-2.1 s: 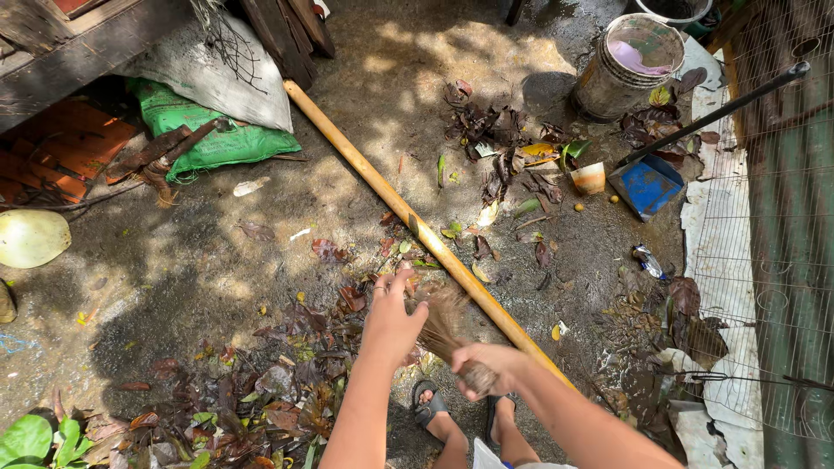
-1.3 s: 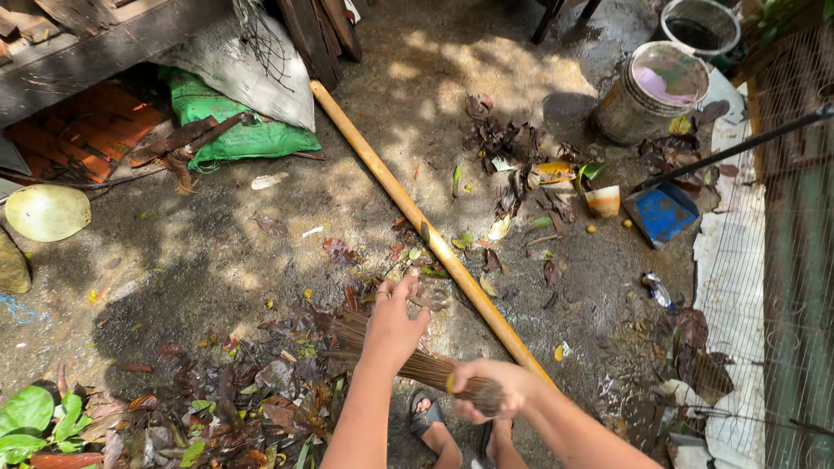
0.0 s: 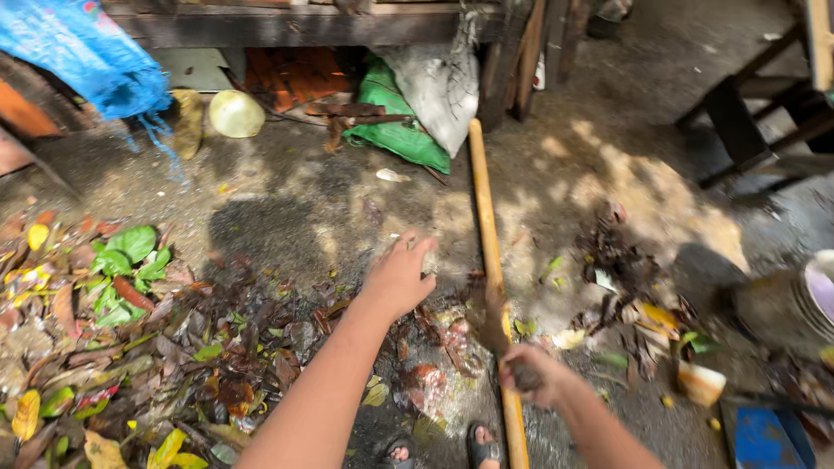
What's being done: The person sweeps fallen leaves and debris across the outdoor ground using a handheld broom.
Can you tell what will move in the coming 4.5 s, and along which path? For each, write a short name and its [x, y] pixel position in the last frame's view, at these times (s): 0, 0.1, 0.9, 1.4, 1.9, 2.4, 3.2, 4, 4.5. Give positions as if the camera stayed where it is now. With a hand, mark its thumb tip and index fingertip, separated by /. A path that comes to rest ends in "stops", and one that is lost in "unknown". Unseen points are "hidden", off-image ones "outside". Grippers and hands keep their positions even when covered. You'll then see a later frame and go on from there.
brown stick broom: [500, 341] [466, 347] [485, 363] [533, 321] [420, 414] [475, 468] outside outside outside
left hand: [429, 280]/[431, 242] [430, 283]/[426, 244] [446, 330]/[427, 292] [431, 353]/[409, 316] [384, 422]/[363, 381] outside/[344, 453] outside outside outside
right hand: [499, 361]/[502, 362] [473, 370]/[476, 373] [506, 384]/[506, 382] [559, 343]/[550, 341] [480, 421]/[476, 424] outside outside outside outside

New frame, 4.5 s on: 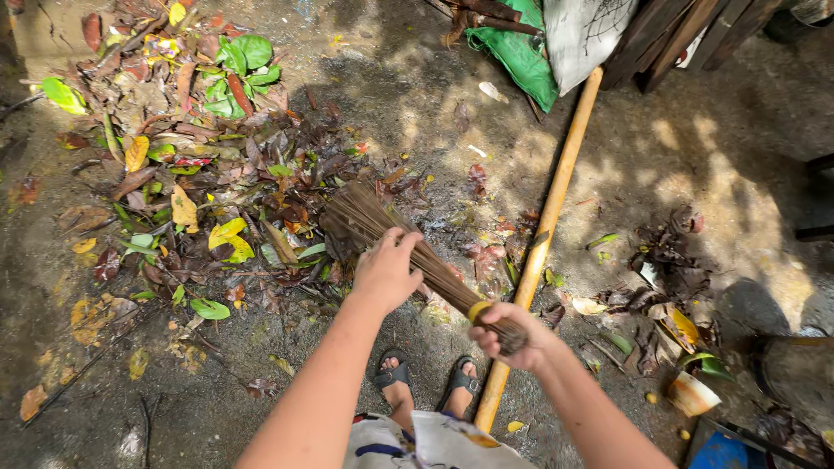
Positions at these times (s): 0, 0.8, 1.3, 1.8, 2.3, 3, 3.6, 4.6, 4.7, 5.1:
brown stick broom: [427, 267] [432, 278] [516, 308] [457, 296] [536, 329] [533, 299] [469, 286] [504, 367] [517, 393] [421, 317]
left hand: [416, 276]/[415, 237] [405, 279]/[403, 241] [442, 282]/[440, 242] [426, 287]/[424, 247] [470, 289]/[471, 251] [446, 283]/[460, 244] [458, 320]/[492, 293] [501, 381]/[508, 363] [492, 382]/[498, 369] [425, 350]/[435, 335]
right hand: [486, 318]/[476, 319] [463, 316]/[457, 316] [524, 338]/[520, 338] [478, 324]/[476, 322] [557, 368]/[557, 368] [556, 339]/[552, 335] [504, 331]/[490, 308] [509, 381]/[506, 378] [498, 379]/[500, 380] [448, 364]/[439, 338]

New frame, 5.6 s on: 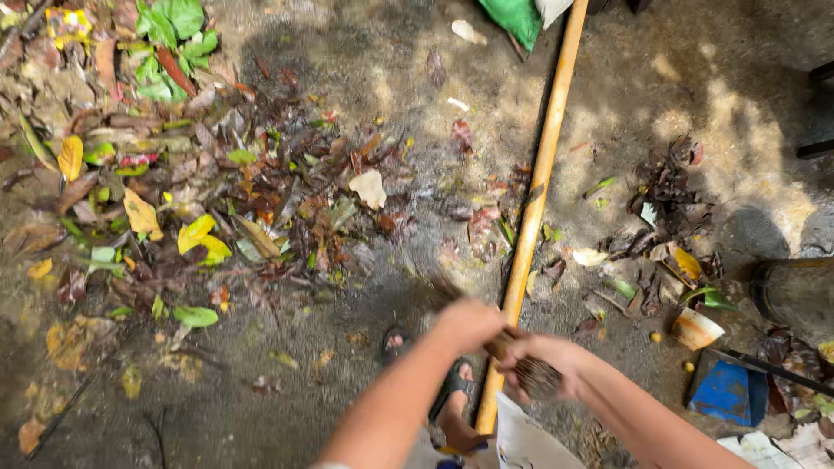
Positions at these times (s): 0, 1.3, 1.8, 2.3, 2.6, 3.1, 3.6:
brown stick broom: [489, 336] [515, 291] [393, 231] [461, 283] [353, 206] [313, 333] [394, 180]
left hand: [485, 351]/[496, 330] [381, 232]/[400, 195] [321, 229]/[335, 189] [311, 237]/[325, 198] [295, 239]/[306, 199] [253, 289]/[261, 249] [318, 232]/[324, 190]
right hand: [502, 360]/[495, 337] [554, 318]/[532, 295] [426, 272]/[413, 234] [470, 283]/[475, 280] [387, 244]/[378, 216] [347, 299]/[352, 298] [467, 187]/[438, 181]

